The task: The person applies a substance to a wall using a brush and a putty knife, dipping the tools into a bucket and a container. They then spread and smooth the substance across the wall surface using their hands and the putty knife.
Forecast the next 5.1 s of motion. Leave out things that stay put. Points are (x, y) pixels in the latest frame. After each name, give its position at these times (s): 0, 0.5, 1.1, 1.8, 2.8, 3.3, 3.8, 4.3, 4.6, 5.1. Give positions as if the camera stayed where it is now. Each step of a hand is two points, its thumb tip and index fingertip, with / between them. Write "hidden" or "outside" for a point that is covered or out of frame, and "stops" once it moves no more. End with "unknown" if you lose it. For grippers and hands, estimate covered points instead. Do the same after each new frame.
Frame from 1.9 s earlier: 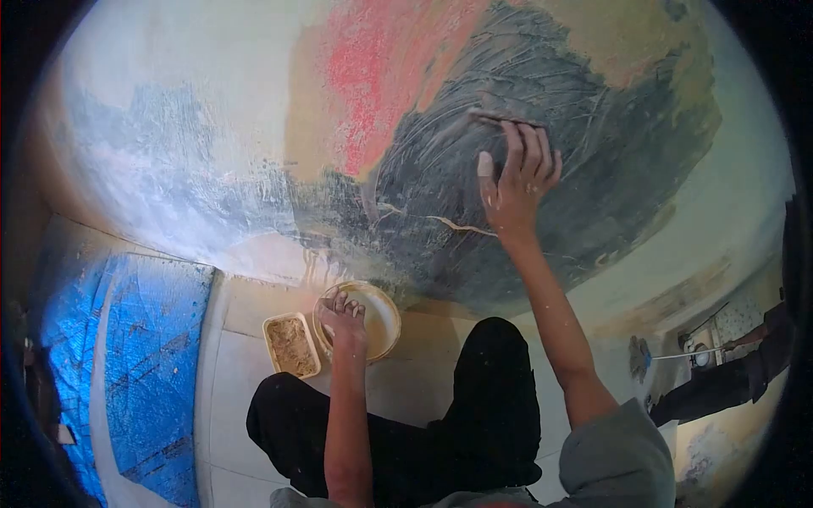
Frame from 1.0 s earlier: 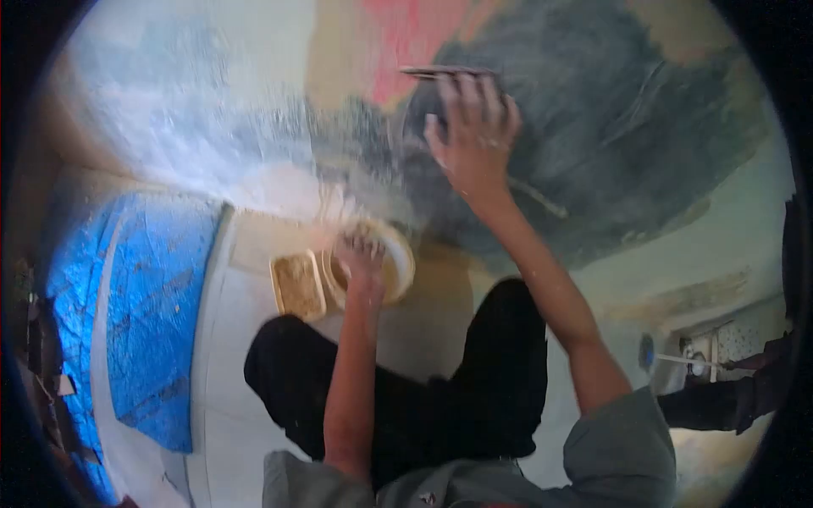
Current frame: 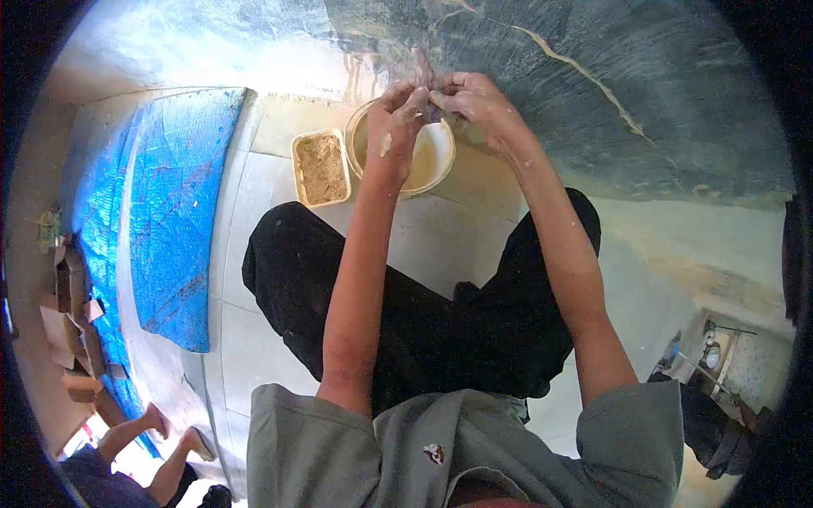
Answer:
folded brown sandpaper scraping pad: (426, 84) (421, 82) (430, 84) (424, 88) (420, 90) (393, 147) (392, 139) (417, 103) outside hidden
left hand: (424, 90)/(424, 86) (424, 91)/(419, 86) (425, 84)/(422, 78) (419, 85)/(421, 80) (394, 88)/(388, 83) (323, 105)/(328, 101) (320, 105)/(328, 101) (312, 108)/(321, 104) (307, 113)/(318, 110) (322, 109)/(332, 105)
right hand: (429, 95)/(428, 91) (433, 92)/(425, 83) (439, 99)/(422, 89) (438, 96)/(424, 87) (426, 88)/(416, 90) (409, 158)/(399, 146) (398, 152)/(398, 148) (431, 86)/(417, 89) outside unknown

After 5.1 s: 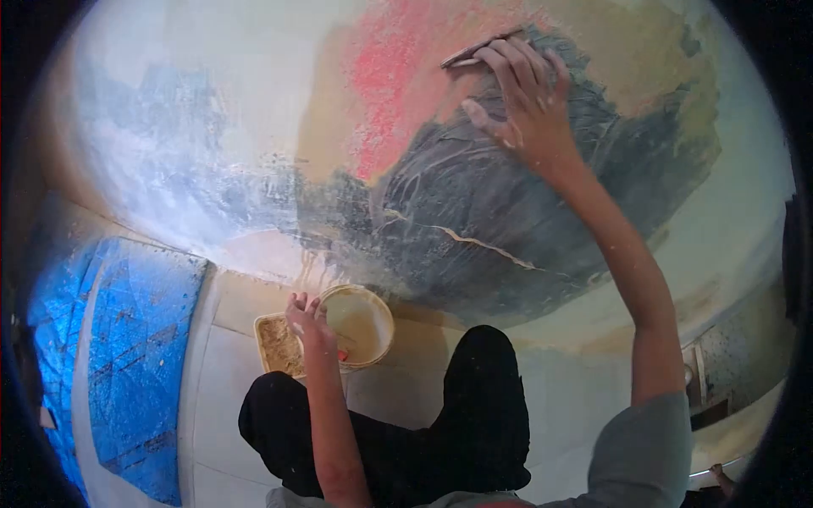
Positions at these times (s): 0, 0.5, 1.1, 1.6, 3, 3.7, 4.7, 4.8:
folded brown sandpaper scraping pad: (480, 50) (572, 15) (400, 168) (327, 296) (321, 295) (336, 290) stops
wide paintbrush with red-tipped handle: (344, 348) (344, 348) (344, 348) (344, 348) (378, 324) hidden (377, 309) (378, 309)
left hand: (291, 297)/(295, 293) (294, 296)/(298, 292) (315, 287)/(322, 276) (334, 289)/(333, 287) (330, 287)/(327, 280) (343, 284)/(344, 279) stops
right hand: (459, 144)/(452, 103) (523, 106)/(528, 45) (405, 219)/(406, 184) (345, 294)/(340, 283) (377, 309)/(384, 302) (363, 347)/(366, 344) (393, 309)/(392, 301) (391, 308)/(392, 299)

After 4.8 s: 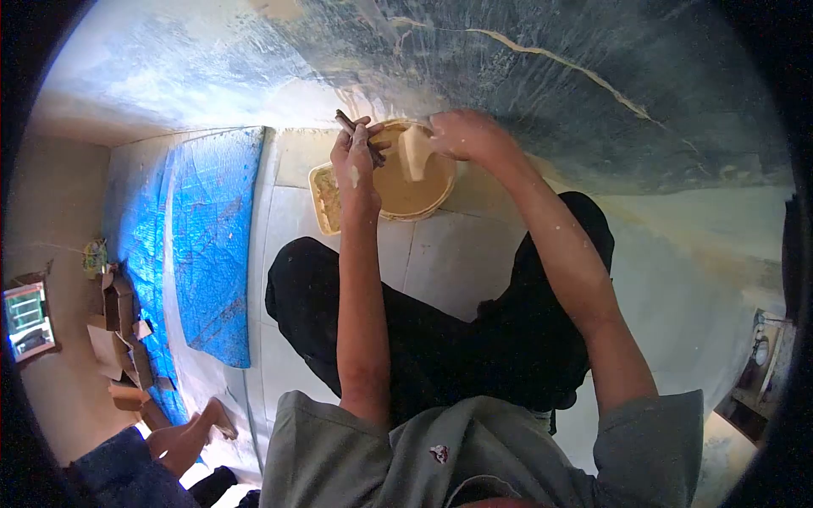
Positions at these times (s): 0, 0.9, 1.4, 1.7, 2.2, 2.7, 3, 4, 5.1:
folded brown sandpaper scraping pad: (360, 135) (353, 129) (387, 133) (381, 133) (351, 141) (344, 151) (343, 145) (371, 153) (361, 148)
wide paintbrush with red-tipped handle: (415, 149) (411, 152) (415, 134) (407, 135) (401, 134) (403, 128) (403, 131) (409, 124) (406, 121)
left hand: (363, 125)/(369, 120) (364, 130)/(368, 125) (406, 140)/(402, 132) (404, 138)/(401, 134) (373, 126)/(366, 121) (348, 130)/(346, 122) (355, 128)/(353, 119) (390, 161)/(379, 161) (386, 157)/(366, 149)
right hand: (440, 146)/(445, 135) (441, 147)/(429, 133) (403, 122)/(421, 107) (391, 122)/(401, 106) (396, 117)/(402, 102) (396, 102)/(407, 91) (400, 96)/(416, 88) (409, 80)/(427, 73) (401, 85)/(417, 73)

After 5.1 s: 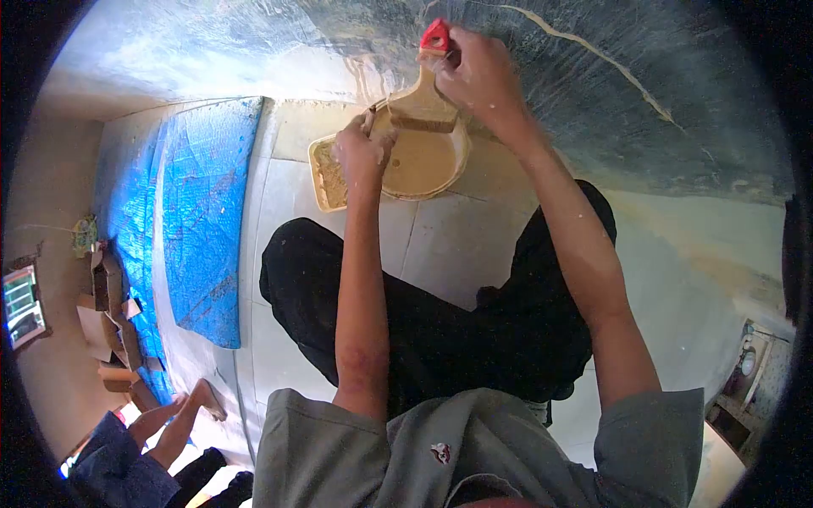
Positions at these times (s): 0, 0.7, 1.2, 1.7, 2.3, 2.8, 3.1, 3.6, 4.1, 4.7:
folded brown sandpaper scraping pad: (368, 121) (388, 110) (350, 119) (347, 130) (348, 128) (336, 134) stops
wide paintbrush with red-tipped handle: (426, 94) (406, 106) (404, 96) hidden hidden outside hidden hidden outside hidden
left hand: (395, 132)/(374, 123) (392, 120)/(387, 104) (372, 115)/(361, 95) (346, 118)/(350, 105) (344, 114)/(350, 102) (325, 121)/(333, 108) (328, 122)/(336, 107) stops
right hand: (423, 55)/(441, 44) (409, 104)/(418, 91) (410, 101)/(416, 90) unknown

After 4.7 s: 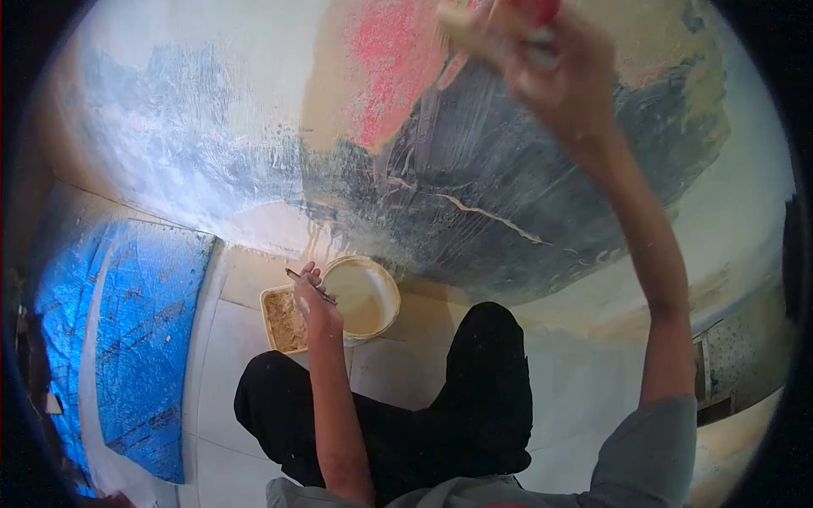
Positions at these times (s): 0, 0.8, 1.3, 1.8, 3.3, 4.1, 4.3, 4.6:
wide paintbrush with red-tipped handle: (485, 32) (370, 170) (375, 107) (416, 35) (355, 80) (513, 35) (549, 33) (430, 101)
right hand: (489, 36)/(491, 16) (362, 199)/(356, 189) (384, 118)/(377, 103) (408, 1)/outside (344, 104)/(339, 99) (468, 8)/outside outside (414, 130)/(409, 112)

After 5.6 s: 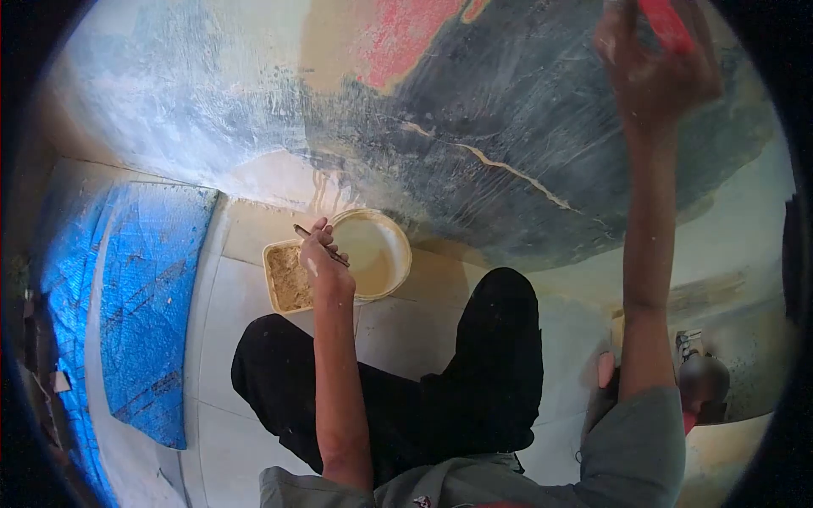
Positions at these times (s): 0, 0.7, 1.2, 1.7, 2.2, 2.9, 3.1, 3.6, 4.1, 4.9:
wide paintbrush with red-tipped handle: (654, 15) (428, 192) outside (428, 184) (629, 29) (432, 180) (407, 207) (673, 52) (446, 197) (657, 21)
right hand: outside (430, 221)/(421, 205) outside (425, 215)/(417, 200) (622, 57)/(623, 38) (427, 214)/(421, 193) (414, 226)/(402, 204) (628, 49)/(632, 36) (448, 226)/(438, 207) outside

